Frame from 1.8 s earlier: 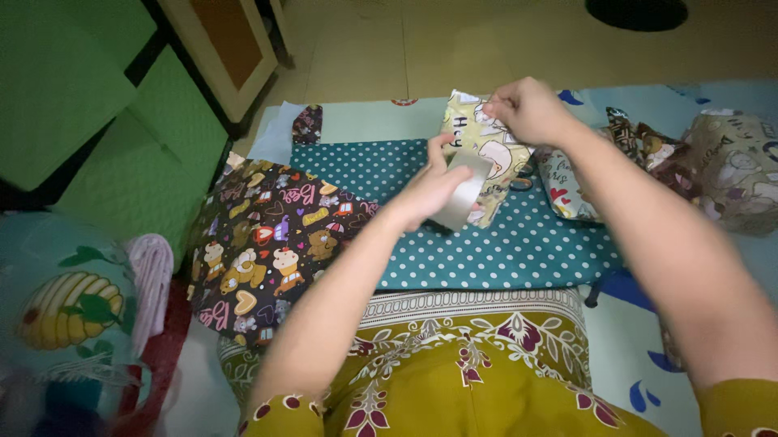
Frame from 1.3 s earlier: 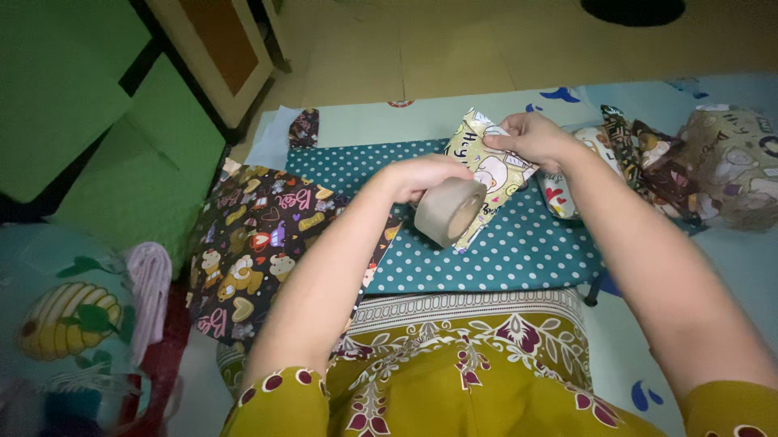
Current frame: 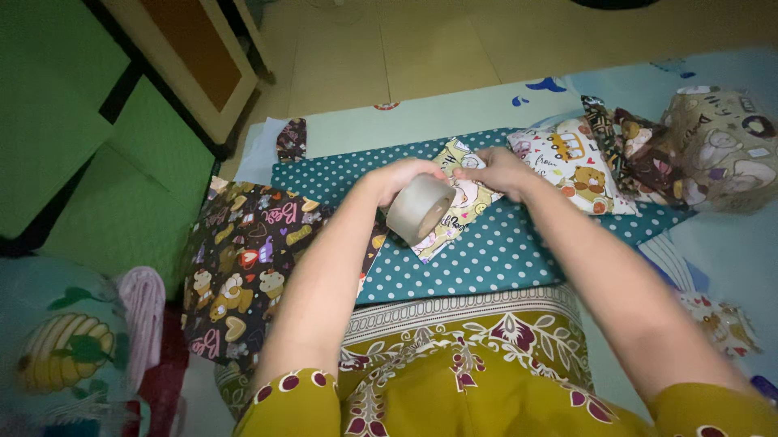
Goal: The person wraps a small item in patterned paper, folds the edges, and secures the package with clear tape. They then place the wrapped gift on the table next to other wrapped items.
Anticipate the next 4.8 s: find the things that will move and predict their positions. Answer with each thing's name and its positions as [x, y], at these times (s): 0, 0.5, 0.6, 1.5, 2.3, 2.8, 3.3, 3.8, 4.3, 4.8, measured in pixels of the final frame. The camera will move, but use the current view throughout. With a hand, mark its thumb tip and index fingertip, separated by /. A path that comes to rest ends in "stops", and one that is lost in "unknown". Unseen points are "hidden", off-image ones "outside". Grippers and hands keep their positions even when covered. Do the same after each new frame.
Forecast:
flat pale green wrapped packet: [462, 194] [462, 192] [463, 191] [461, 190] [458, 194] [459, 196] [446, 204] [447, 184] stops
roll of clear tape: [421, 209] [419, 211] [418, 210] [414, 211] [411, 214] [402, 231] [376, 212] [304, 223] [314, 251] [306, 236]
black and orange scissors: hidden hidden hidden [491, 206] [476, 203] [520, 251] [523, 261] [523, 261] [476, 255] [332, 236]
brown bear-print wrapping sheet: [249, 261] [249, 261] [249, 261] [249, 261] [249, 261] [249, 261] [249, 261] [249, 261] [249, 261] [264, 306]
left hand: [441, 176]/[446, 184] [439, 177]/[447, 184] [438, 176]/[448, 183] [431, 176]/[442, 184] [429, 179]/[439, 187] [411, 194]/[421, 199] [375, 172]/[385, 174] [314, 177]/[314, 176] [324, 203]/[322, 190] [275, 162]/[287, 171]
right hand: [456, 173]/[461, 170] [501, 162]/[493, 152] [492, 162]/[487, 153] [494, 202]/[500, 223] [477, 202]/[477, 215] [516, 248]/[509, 233] [452, 218]/[451, 177] [474, 252]/[467, 203] [489, 282]/[460, 236] [340, 256]/[333, 222]

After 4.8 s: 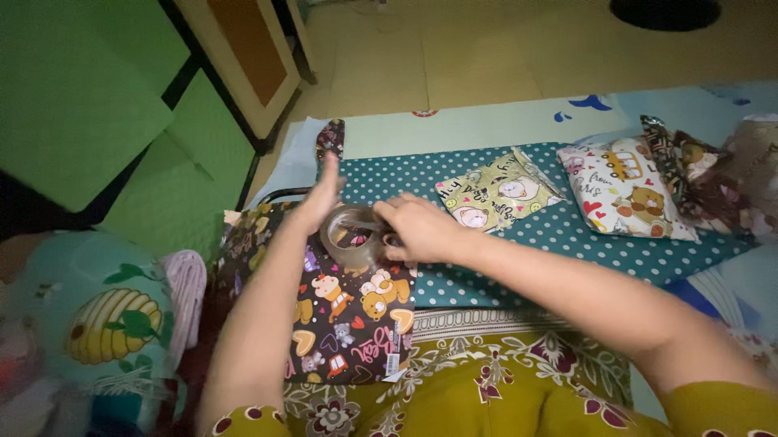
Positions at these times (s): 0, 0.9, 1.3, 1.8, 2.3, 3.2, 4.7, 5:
flat pale green wrapped packet: [500, 192] [492, 190] [490, 200] [470, 194] [444, 193] [425, 192] stops
black and orange scissors: [379, 233] [357, 225] stops
white bus-and-bear wrapped packet: [621, 188] [621, 188] [621, 188] [568, 187] [526, 190] [538, 195] [506, 181] [496, 185]
slim black patterned packet: [663, 158] [663, 158] [663, 158] [663, 158] [639, 165] [501, 188] [468, 180] [468, 180]
brown bear-print wrapped packet: [705, 182] [705, 182] [705, 182] [705, 182] [705, 182] [705, 182] [633, 168] [612, 169]
large pale green wrapped box: [756, 172] [756, 172] [756, 172] [756, 172] [756, 172] [756, 172] [737, 119] [638, 164]
small white bear-print packet: hidden hidden hidden hidden [737, 191] [737, 191] [737, 191] [724, 180]
brown bear-print wrapping sheet: [319, 295] [305, 282] stops
left hand: [329, 156]/[335, 166] [479, 199]/[482, 176] [491, 214]/[471, 192] [469, 211]/[457, 190] [440, 203]/[400, 154] [501, 182]/[476, 151] [577, 231]/[610, 203] [566, 218]/[598, 200]
right hand: [388, 254]/[383, 219] [491, 199]/[493, 173] [537, 193]/[540, 160] [556, 217]/[561, 188] [570, 185]/[572, 150] [551, 177]/[556, 140] [720, 152]/[776, 83] [623, 164]/[642, 139]

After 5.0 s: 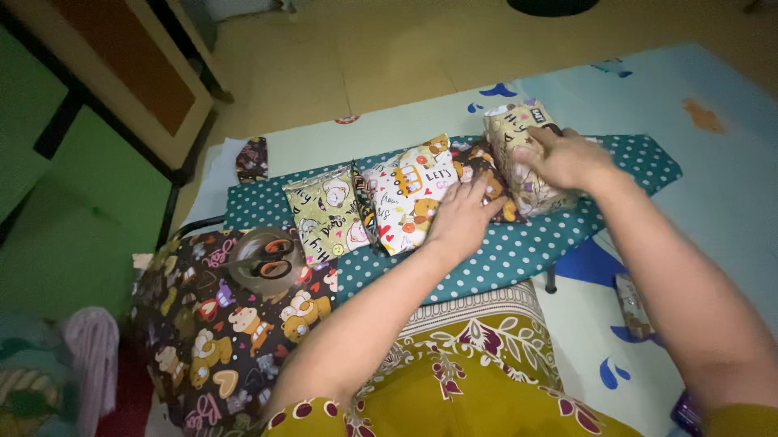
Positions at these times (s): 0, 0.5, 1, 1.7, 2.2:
white bus-and-bear wrapped packet: [411, 194] [421, 196] [412, 211] stops
brown bear-print wrapped packet: [484, 180] [472, 214] stops
small white bear-print packet: [600, 165] [597, 151] [437, 166] [430, 187] [430, 187]
left hand: [481, 216]/[505, 194] [446, 201]/[434, 163] [384, 217]/[368, 187] [381, 197]/[354, 168] [339, 193]/[301, 172]
right hand: [523, 156]/[537, 130] [589, 155]/[602, 124] [434, 172]/[440, 130] [443, 190]/[449, 157] [466, 170]/[487, 127]

